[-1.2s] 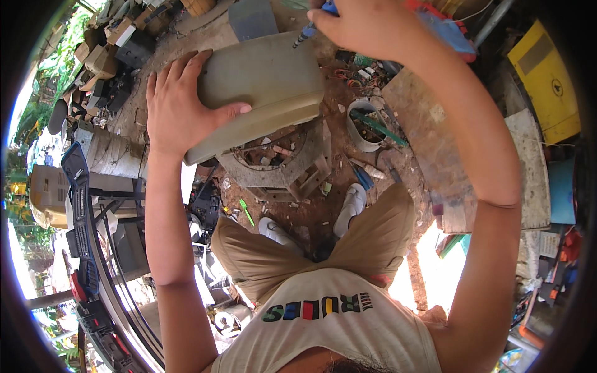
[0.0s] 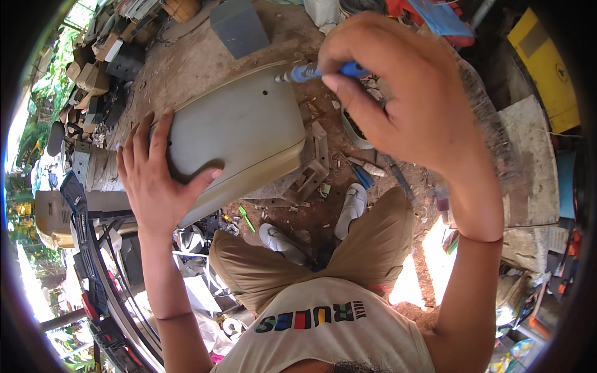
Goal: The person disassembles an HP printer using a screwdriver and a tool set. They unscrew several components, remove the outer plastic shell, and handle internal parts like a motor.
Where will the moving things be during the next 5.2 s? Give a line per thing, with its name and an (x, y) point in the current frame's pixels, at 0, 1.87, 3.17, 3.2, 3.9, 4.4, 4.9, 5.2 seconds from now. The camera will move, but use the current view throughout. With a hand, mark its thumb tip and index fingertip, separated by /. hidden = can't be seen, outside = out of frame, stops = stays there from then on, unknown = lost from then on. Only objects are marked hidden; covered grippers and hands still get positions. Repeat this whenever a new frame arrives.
grey and beige HP printer: (233, 140) (224, 146) (227, 135) (227, 134) (229, 133) (230, 129) stops
blue-handled screwdriver: (322, 71) (278, 75) (265, 70) (262, 70) (268, 56) (266, 67) (288, 34) (297, 32)
left hand: (220, 168)/(169, 110) (219, 154)/(170, 100) (220, 144)/(171, 91) (219, 143)/(171, 90) (214, 142)/(167, 90) stops
right hand: (338, 76)/(334, 67) (274, 56)/(317, 77) (287, 69)/(291, 48) (283, 75)/(281, 54) (293, 54)/(263, 33) (263, 75)/(241, 48) (302, 48)/(282, 20) (285, 43)/(268, 9)

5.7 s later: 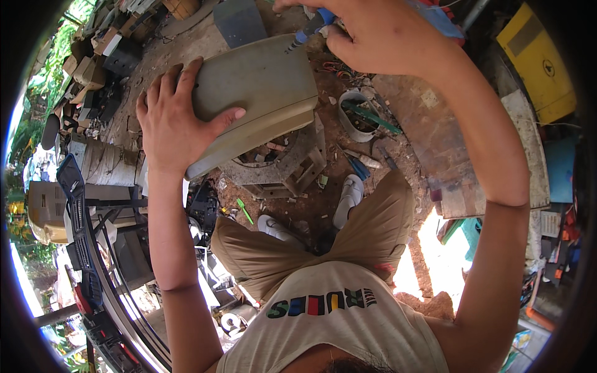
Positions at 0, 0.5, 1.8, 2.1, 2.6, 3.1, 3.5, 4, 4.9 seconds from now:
grey and beige HP printer: (254, 98) (250, 99) (231, 108) (217, 86) (235, 93) (229, 109) (225, 108) (218, 111) (229, 99)
blue-handled screwdriver: (312, 26) (323, 16) (333, 44) (336, 52) (342, 66) (348, 80) (313, 117) (274, 89) hidden
left hand: (237, 111)/(196, 58) (233, 109)/(194, 56) (143, 130)/(156, 94) (101, 87)/(133, 61) (168, 62)/(156, 41) (185, 42)/(184, 22) (190, 36)/(185, 23) (206, 31)/(196, 19) (204, 19)/(201, 11)
right hand: (310, 28)/(299, 1) (340, 15)/(335, 4) (322, 59)/(313, 57) (302, 8)/(302, 7) outside (351, 88)/(342, 83) (316, 132)/(314, 117) (284, 105)/(283, 90) (273, 85)/(275, 81)

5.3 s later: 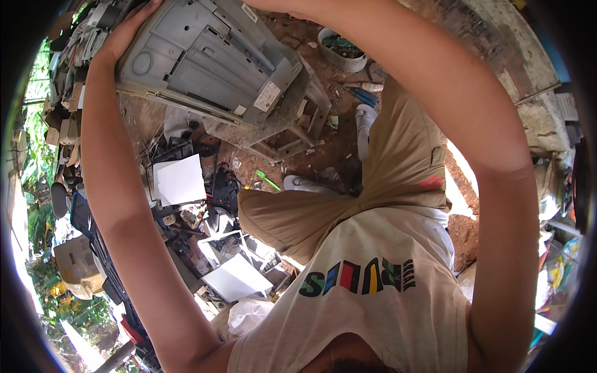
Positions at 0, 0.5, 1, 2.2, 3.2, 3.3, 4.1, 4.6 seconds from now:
left hand: (152, 2)/(148, 2) outside unknown
right hand: outside outside outside outside (232, 7)/outside (222, 8)/outside outside outside

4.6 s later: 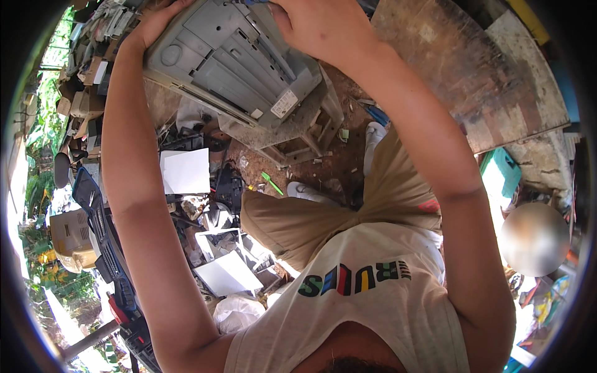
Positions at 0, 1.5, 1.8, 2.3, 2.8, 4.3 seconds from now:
grey and beige HP printer: (231, 63) (226, 49) (228, 49) (228, 46) (223, 48) (231, 56)
blue-handled screwdriver: (254, 2) (246, 42) (218, 32) (215, 53) (236, 32) (359, 70)
left hand: outside (123, 16)/(145, 24) (156, 4)/(149, 12) (170, 1)/(171, 24) (177, 0)/(169, 17) outside/(177, 12)
right hand: (279, 8)/outside (244, 54)/(249, 41) (217, 43)/(234, 8) (214, 57)/(230, 13) (227, 39)/(239, 8) (345, 68)/(345, 57)

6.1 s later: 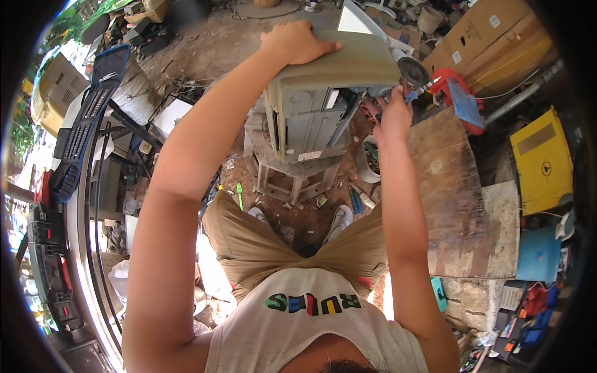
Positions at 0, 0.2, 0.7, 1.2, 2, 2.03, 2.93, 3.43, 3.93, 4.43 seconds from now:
grey and beige HP printer: (322, 93) (326, 93) (330, 91) (341, 107) (339, 117) (338, 115) (291, 127) (288, 133) (282, 135) (274, 140)
blue-handled screwdriver: (412, 95) (411, 106) (415, 106) (427, 101) (422, 93) (421, 95) hidden hidden (347, 200) hidden
left hand: (340, 49)/(306, 29) (302, 49)/(288, 29) (278, 78)/(255, 67) (327, 142)/(227, 136) (257, 128)/(255, 134) (256, 128)/(256, 133) (224, 102)/(221, 111) (235, 118)/(219, 122) (220, 123)/(210, 123) (212, 117)/(203, 122)
right hand: (398, 84)/(397, 81) (404, 90)/(399, 87) (403, 90)/(398, 82) (416, 88)/(397, 80) (411, 85)/(395, 79) (411, 84)/(395, 78) (383, 88)/(370, 88) (357, 113)/(355, 118) (343, 195)/(344, 198) (311, 217)/(312, 212)

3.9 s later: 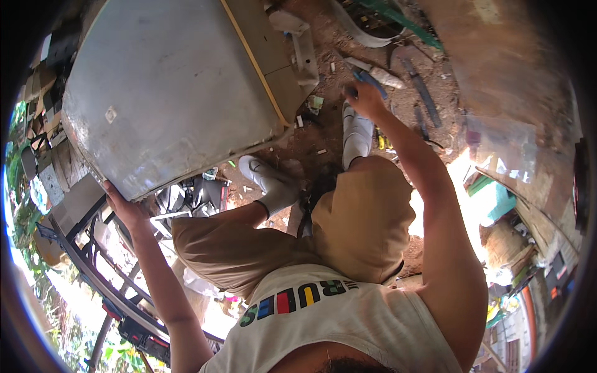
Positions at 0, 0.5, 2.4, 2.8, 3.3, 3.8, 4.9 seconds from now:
grey and beige HP printer: (177, 93) (175, 108) (147, 90) (147, 90) (147, 90) (147, 90) (166, 73)
left hand: (108, 185)/(110, 174) (97, 195)/(106, 182) (169, 250)/(168, 242) (140, 194)/(144, 187) (355, 146)/(347, 120) (273, 178)/(246, 155) (232, 113)/(200, 44)
right hand: (341, 89)/(346, 88) (316, 124)/(315, 115) (139, 285)/(125, 276) (476, 174)/(482, 137) (428, 157)/(428, 150) (428, 158)/(429, 148) (327, 63)/(327, 33)

